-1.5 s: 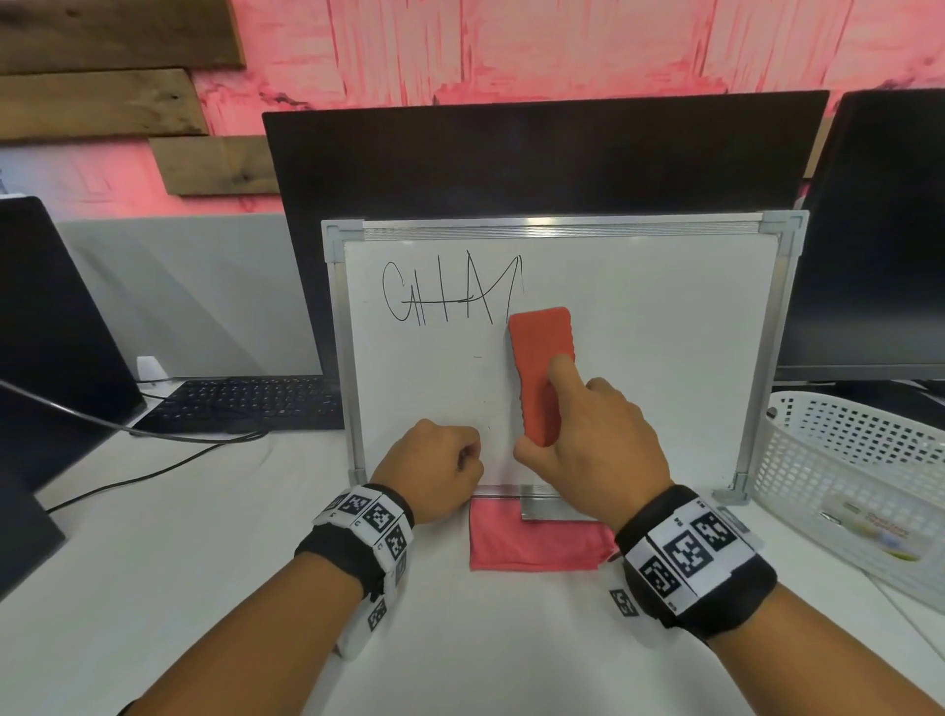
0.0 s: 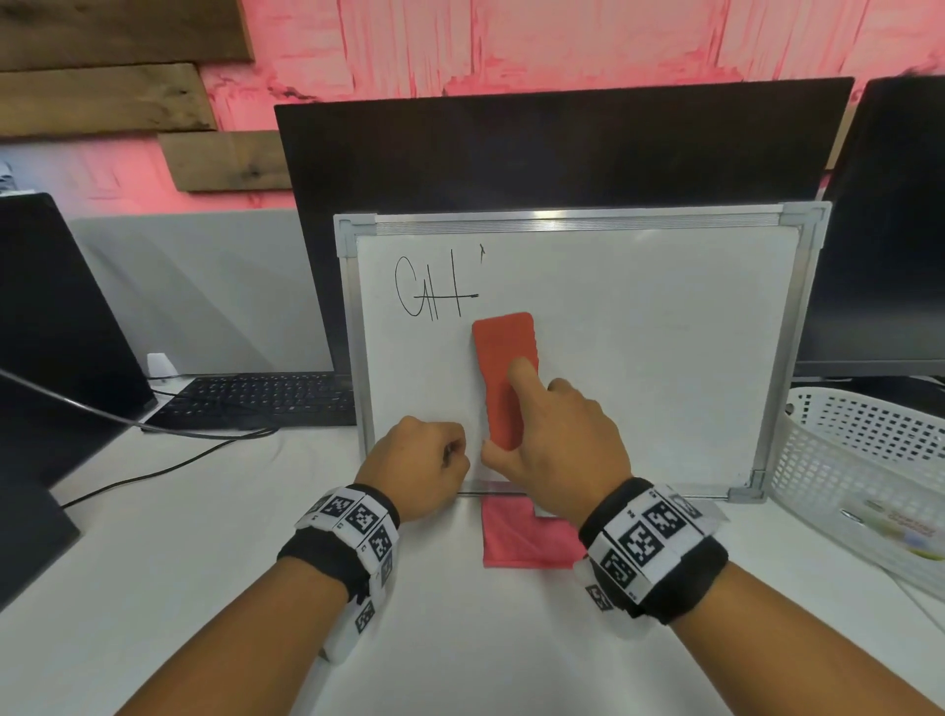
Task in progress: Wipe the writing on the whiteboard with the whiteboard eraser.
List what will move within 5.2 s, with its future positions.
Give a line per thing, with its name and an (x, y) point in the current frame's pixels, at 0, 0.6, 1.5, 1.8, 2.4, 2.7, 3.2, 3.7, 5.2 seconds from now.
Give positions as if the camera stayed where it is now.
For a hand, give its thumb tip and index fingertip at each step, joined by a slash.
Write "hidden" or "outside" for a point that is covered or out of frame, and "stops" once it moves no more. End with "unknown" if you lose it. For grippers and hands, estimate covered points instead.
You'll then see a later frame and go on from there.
red whiteboard eraser: (508, 379) (500, 371) (458, 319) (465, 359) (454, 359) (445, 367) (441, 383) (506, 424) (393, 305)
left hand: (456, 451)/(460, 463) (439, 450)/(443, 463) (423, 450)/(426, 461) (421, 449)/(424, 459) (419, 448)/(423, 459) (417, 444)/(416, 456) (411, 442)/(409, 455) stops
right hand: (490, 438)/(519, 394) (475, 430)/(507, 385) (435, 383)/(470, 333) (439, 419)/(480, 374) (429, 423)/(464, 370) (419, 430)/(459, 383) (435, 444)/(461, 397) (499, 481)/(522, 438) (381, 379)/(401, 321)

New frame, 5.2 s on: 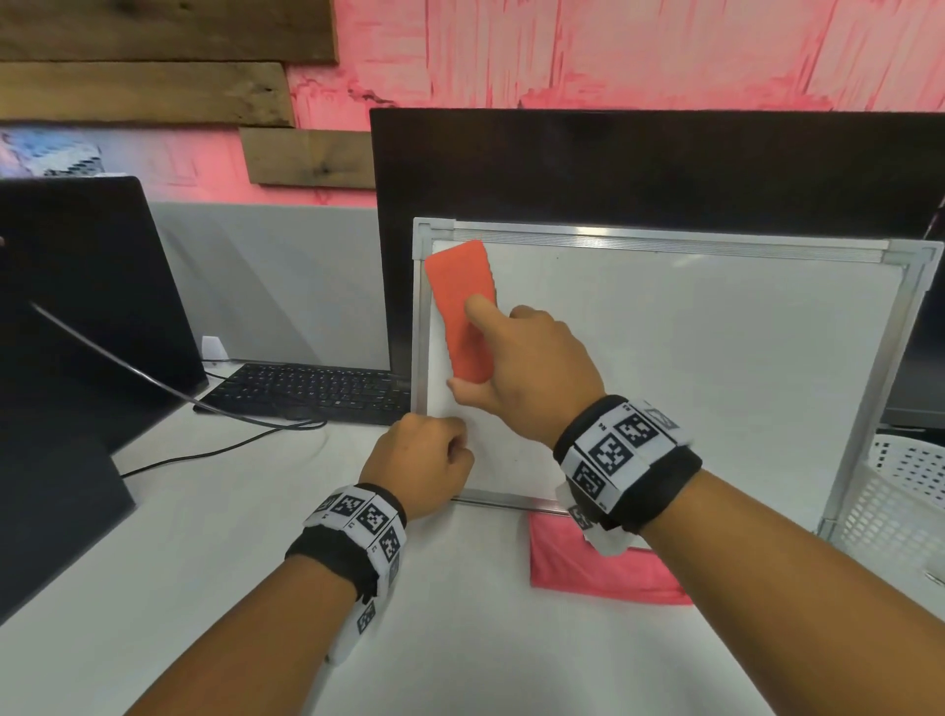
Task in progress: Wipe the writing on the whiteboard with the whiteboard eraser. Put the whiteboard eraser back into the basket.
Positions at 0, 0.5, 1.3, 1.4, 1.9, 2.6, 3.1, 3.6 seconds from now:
red whiteboard eraser: (467, 312) (551, 430) (715, 498) (730, 494) (665, 485) (762, 498) (916, 400) outside
left hand: (457, 451)/(455, 461) (462, 452)/(461, 464) (517, 467)/(517, 480) (518, 468)/(518, 481) (574, 479)/(572, 489) (674, 497)/(673, 498) (669, 492)/(673, 484) (746, 521)/(739, 524)
right hand: (447, 385)/(472, 327) (576, 503)/(569, 449) (749, 515)/(724, 486) (768, 503)/(741, 481) (695, 504)/(672, 475) (773, 542)/(762, 463) (906, 439)/outside outside

